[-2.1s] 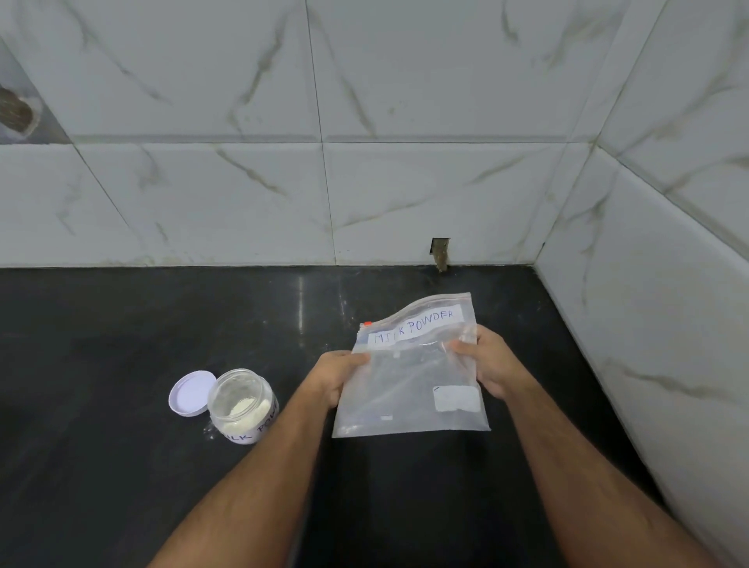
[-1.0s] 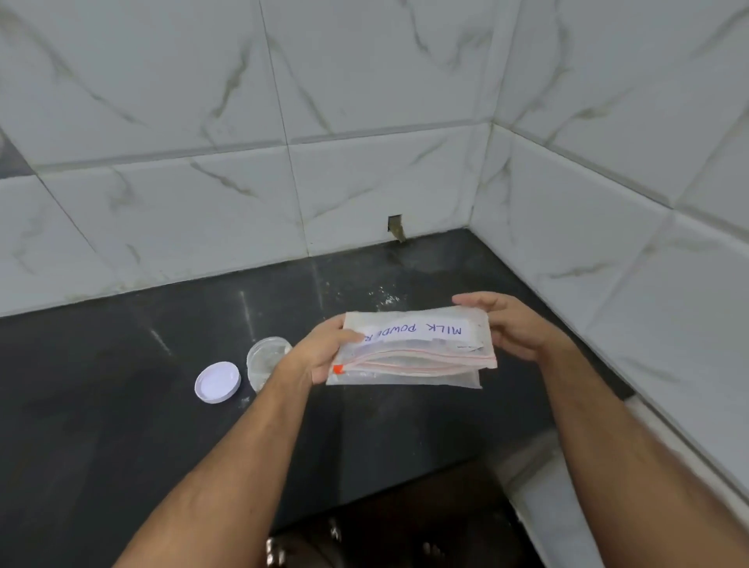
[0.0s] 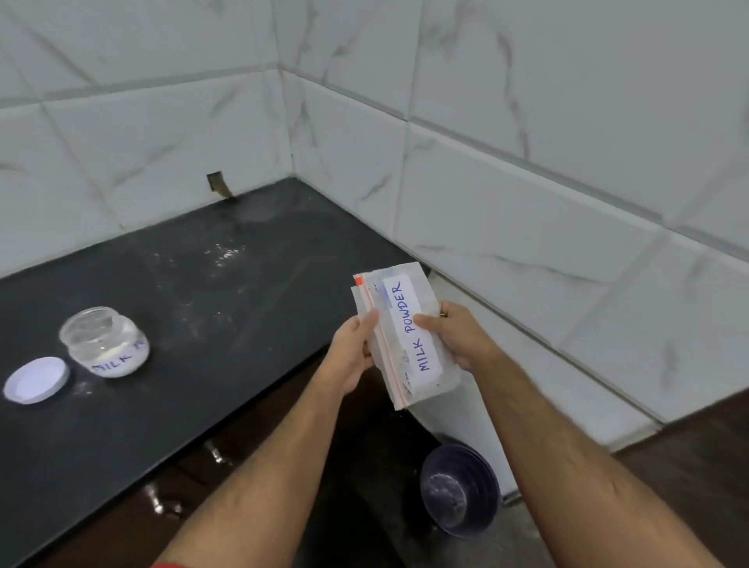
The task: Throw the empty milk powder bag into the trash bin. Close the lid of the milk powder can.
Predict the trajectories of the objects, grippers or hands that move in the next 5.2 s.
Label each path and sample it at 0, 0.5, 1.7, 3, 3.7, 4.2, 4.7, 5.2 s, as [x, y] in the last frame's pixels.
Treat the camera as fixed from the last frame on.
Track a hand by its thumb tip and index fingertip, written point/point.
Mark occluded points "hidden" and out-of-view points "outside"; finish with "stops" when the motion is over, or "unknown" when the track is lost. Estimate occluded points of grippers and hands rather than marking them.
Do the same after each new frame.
clear zip bag labeled milk powder: [405, 335] [523, 408] [467, 503] [504, 509] hidden hidden hidden hidden
clear milk powder jar: [107, 344] [107, 344] [107, 344] [107, 344] [107, 344] [107, 344] [110, 329] [124, 284]
left hand: [377, 310]/[385, 315] [486, 394]/[474, 384] [459, 508]/[449, 497] [425, 432]/[400, 396] [160, 378]/[129, 346] [104, 371]/[72, 357] [120, 337]/[86, 316] [55, 336]/[19, 334]
right hand: [412, 322]/[416, 319] [509, 411]/[512, 395] [476, 503]/[479, 495] [439, 407]/[438, 376] [212, 351]/[214, 310] [150, 361]/[151, 313] [124, 351]/[124, 317] [115, 314]/[136, 273]

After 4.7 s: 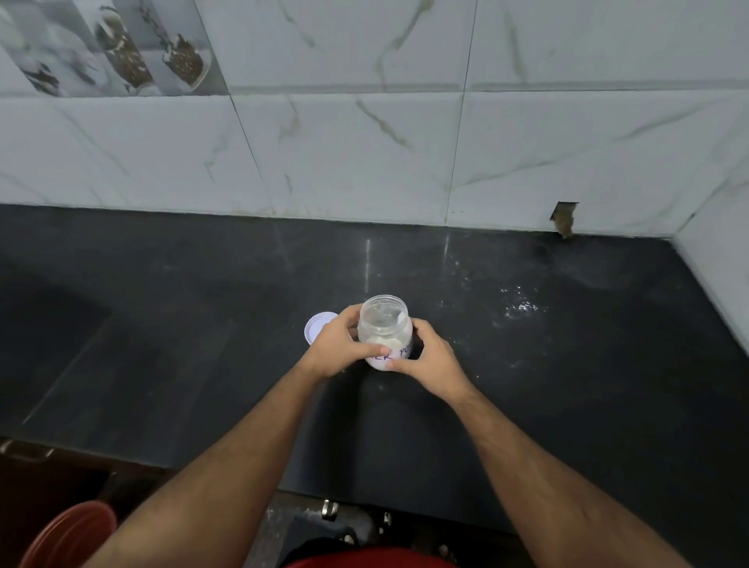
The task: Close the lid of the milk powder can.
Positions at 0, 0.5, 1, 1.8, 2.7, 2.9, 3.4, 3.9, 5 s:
clear milk powder jar: [385, 333] [420, 303] [415, 307] [449, 293] [431, 285] [428, 287] [423, 289] [417, 286] [427, 289]
round pale lavender jar lid: [322, 329] [322, 329] [343, 318] [431, 243] [420, 251] [418, 254] [419, 245] [414, 243] [427, 244]
left hand: [387, 353]/[377, 311] [350, 311]/[334, 288] [354, 333]/[343, 298] [441, 241]/[431, 232] [437, 229]/[437, 252] [432, 235]/[432, 258] [417, 239]/[424, 229] [432, 233]/[432, 225] [449, 241]/[448, 238]
right hand: [382, 366]/[400, 326] [397, 334]/[435, 295] [391, 339]/[430, 296] [431, 305]/[459, 279] [410, 312]/[458, 255] [406, 314]/[452, 256] [405, 300]/[431, 275] [394, 300]/[434, 264] [407, 304]/[444, 262]

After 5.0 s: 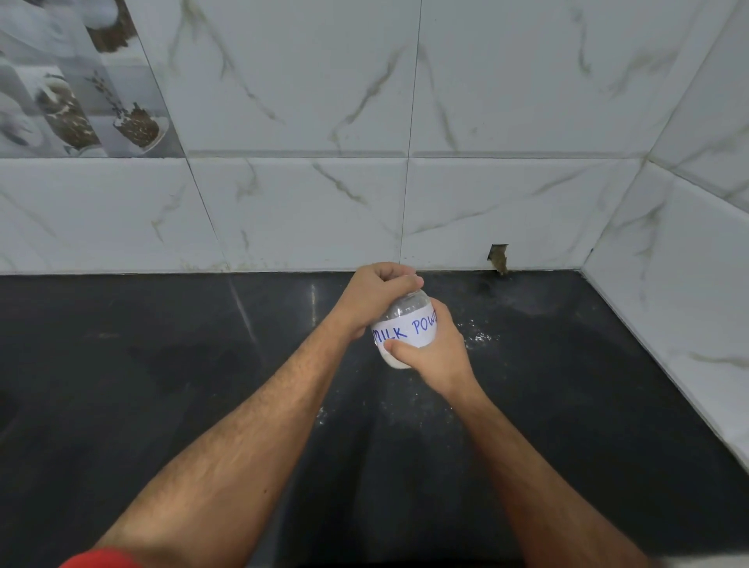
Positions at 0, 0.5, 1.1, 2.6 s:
clear milk powder jar: [404, 329] [399, 338] [391, 359] [384, 307]
round pale lavender jar lid: [399, 288] [395, 302] [390, 327] [383, 287]
left hand: [419, 284]/[416, 281] [388, 268]/[394, 273] [373, 339]/[378, 329] [372, 322]/[358, 295]
right hand: [387, 345]/[415, 303] [381, 363]/[410, 317] [390, 375]/[404, 346] [397, 322]/[415, 293]

